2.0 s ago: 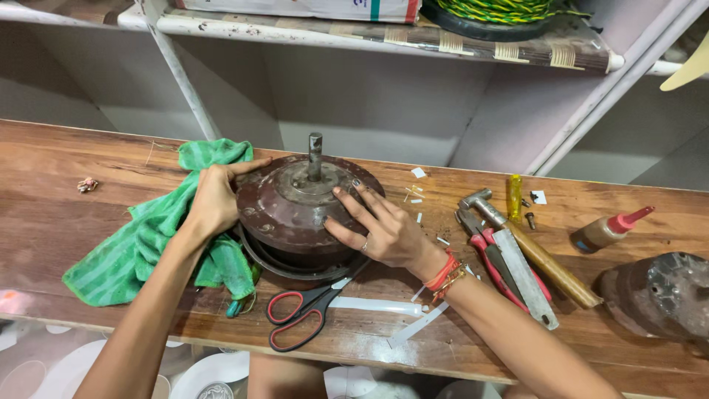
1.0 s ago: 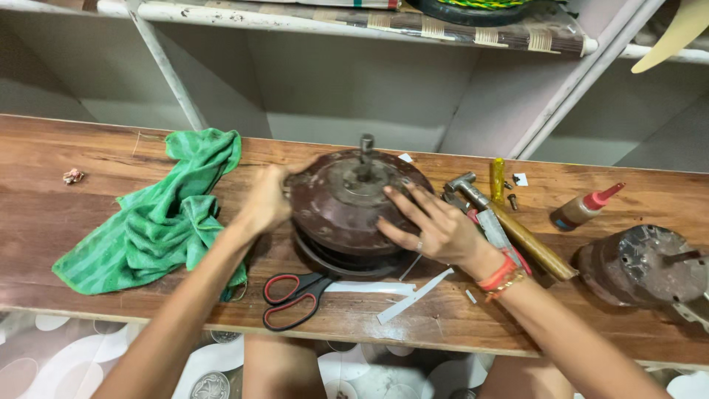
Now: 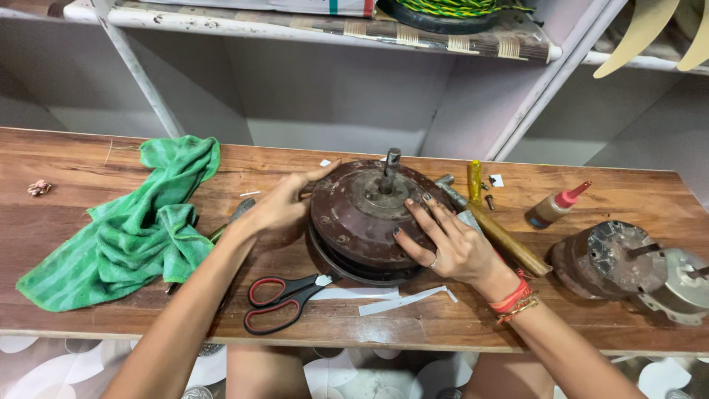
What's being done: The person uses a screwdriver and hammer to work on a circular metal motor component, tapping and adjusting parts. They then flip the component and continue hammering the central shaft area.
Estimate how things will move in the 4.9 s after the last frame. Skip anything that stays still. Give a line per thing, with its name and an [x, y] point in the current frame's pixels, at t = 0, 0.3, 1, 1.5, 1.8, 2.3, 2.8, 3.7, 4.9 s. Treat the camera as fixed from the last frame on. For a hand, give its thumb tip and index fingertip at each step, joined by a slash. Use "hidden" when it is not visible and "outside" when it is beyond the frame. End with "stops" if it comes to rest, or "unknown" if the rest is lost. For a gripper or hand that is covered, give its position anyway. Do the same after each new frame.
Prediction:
hammer with wooden handle: [496, 231] [496, 231] [496, 231] [496, 231] [496, 231] [496, 231] [496, 231] [506, 186] [479, 210]
left hand: [324, 202]/[341, 158] [305, 189]/[331, 160] [377, 178]/[384, 168] [384, 187]/[391, 168] [389, 196]/[394, 173] [367, 216]/[343, 175] [363, 210]/[331, 166] [401, 232]/[383, 175] [395, 234]/[376, 178]
right hand: [418, 240]/[399, 228] [415, 242]/[397, 230] [431, 269]/[403, 230] [409, 287]/[446, 197] [418, 270]/[441, 196] [428, 261]/[438, 191] [438, 247]/[452, 186] [521, 214]/[529, 197] [495, 243]/[499, 205]

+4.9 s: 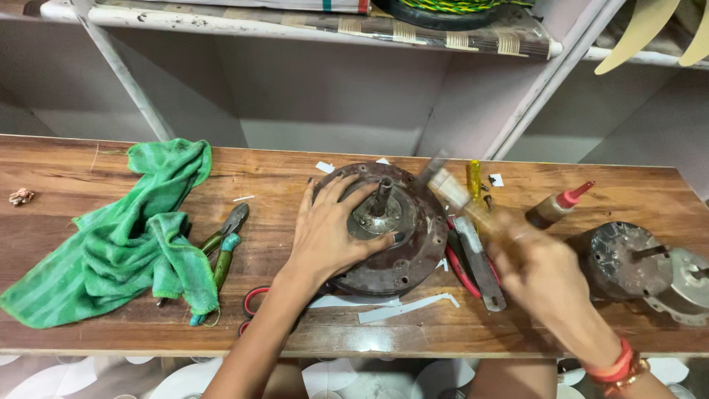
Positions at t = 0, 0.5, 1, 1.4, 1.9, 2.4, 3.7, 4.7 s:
hammer with wooden handle: [482, 219] [495, 217] [518, 214] [492, 227] [491, 237] [496, 241] [489, 243] [500, 245]
left hand: [393, 242]/[372, 184] [393, 242]/[373, 184] [398, 248]/[361, 190] [404, 256]/[374, 186] [404, 256]/[374, 188] [408, 253]/[373, 185] [394, 284]/[356, 219] [390, 352]/[379, 295]
right hand: [495, 248]/[499, 209] [503, 255]/[504, 211] [524, 256]/[529, 212] [503, 261]/[507, 219] [507, 274]/[511, 231] [512, 281]/[511, 236] [507, 286]/[504, 236] [508, 292]/[505, 238]

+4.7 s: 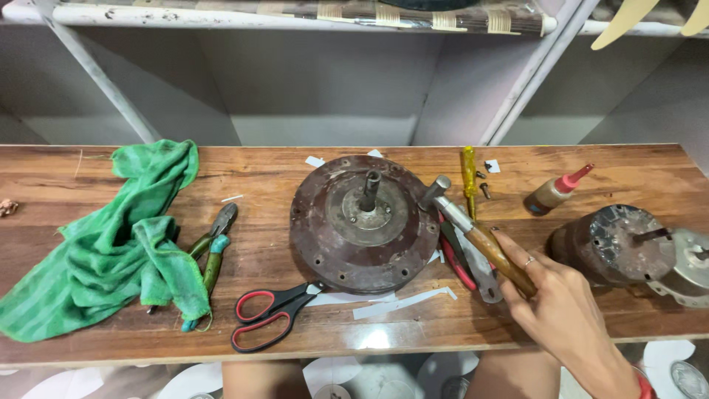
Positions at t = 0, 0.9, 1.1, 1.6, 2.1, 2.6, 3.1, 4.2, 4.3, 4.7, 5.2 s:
hammer with wooden handle: [483, 242] [505, 228] [480, 247] [486, 244] [477, 247] [475, 248] [476, 244] [454, 193] [450, 191] [435, 201] [435, 201]
left hand: [381, 351]/[367, 294] [372, 233]/[360, 163] [370, 233]/[359, 177] [382, 233]/[349, 177] [385, 241]/[361, 177] [393, 241]/[354, 169] [388, 242]/[358, 175] [375, 212]/[385, 188] [370, 212]/[384, 190] [366, 212]/[386, 190] [363, 241]/[389, 186]
right hand: [502, 283]/[496, 227] [509, 260]/[520, 220] [492, 272]/[499, 236] [498, 268]/[507, 232] [489, 274]/[497, 237] [490, 277]/[498, 238] [489, 270]/[496, 229] [467, 207]/[462, 207] [465, 206]/[465, 199] [474, 176]/[482, 171] [493, 204]/[478, 189]

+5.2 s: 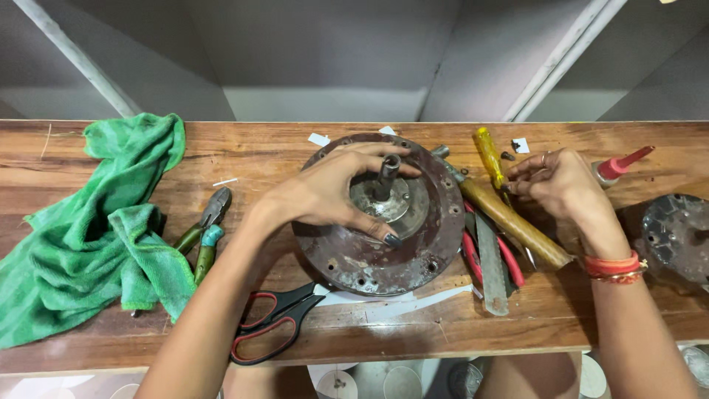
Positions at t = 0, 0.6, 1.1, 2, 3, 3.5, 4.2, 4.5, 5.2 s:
small dark screw: [511, 184] [508, 172] [422, 264] [427, 269] [425, 275] stops
right hand: [528, 192]/[512, 175] [532, 168]/[529, 153] [452, 272]/[425, 262] [449, 278]/[424, 267] [439, 282]/[421, 272] [435, 283]/[423, 272] [444, 301]/[413, 261] [428, 291]/[422, 267] [438, 285]/[424, 273]

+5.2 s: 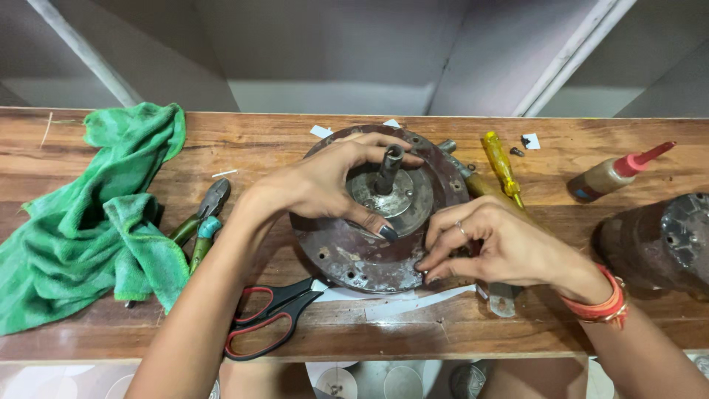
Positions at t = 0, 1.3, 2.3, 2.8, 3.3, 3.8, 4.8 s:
hammer with wooden handle: [483, 188] [483, 188] [515, 147] [519, 152] [532, 192] [515, 203] [500, 216]
left hand: [379, 235]/[419, 163] [376, 239]/[417, 186] stops
right hand: [438, 282]/[423, 268] [436, 280]/[431, 265] [505, 154]/[496, 129] [506, 162]/[500, 141] [497, 162]/[516, 156] [483, 169]/[501, 183] [461, 202]/[490, 194]

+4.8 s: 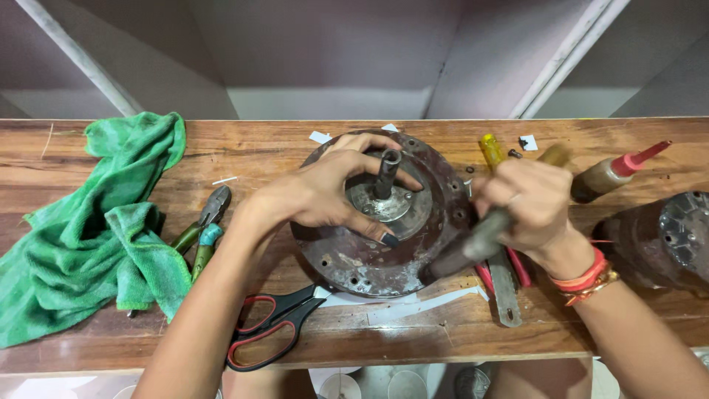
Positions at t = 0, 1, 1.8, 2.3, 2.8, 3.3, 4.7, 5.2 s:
hammer with wooden handle: [498, 219] [510, 200] stops
yellow-handled screwdriver: [492, 155] [502, 170] [514, 172] stops
small dark screw: [430, 269] [430, 269] [431, 270] [424, 274] [427, 270] [426, 271] [410, 279] [410, 279]
left hand: [375, 247]/[415, 191] [379, 247]/[417, 191] [376, 249]/[416, 189] [374, 251]/[415, 188] [375, 248]/[417, 193] [375, 250]/[416, 193] [378, 208]/[344, 123] [372, 205]/[377, 123]
right hand: [460, 207]/[488, 198] [480, 175]/[494, 151] [447, 295]/[421, 259] [438, 284]/[421, 272] [437, 279]/[440, 268] [431, 281]/[429, 264] [460, 194]/[455, 181] [468, 229]/[463, 214]

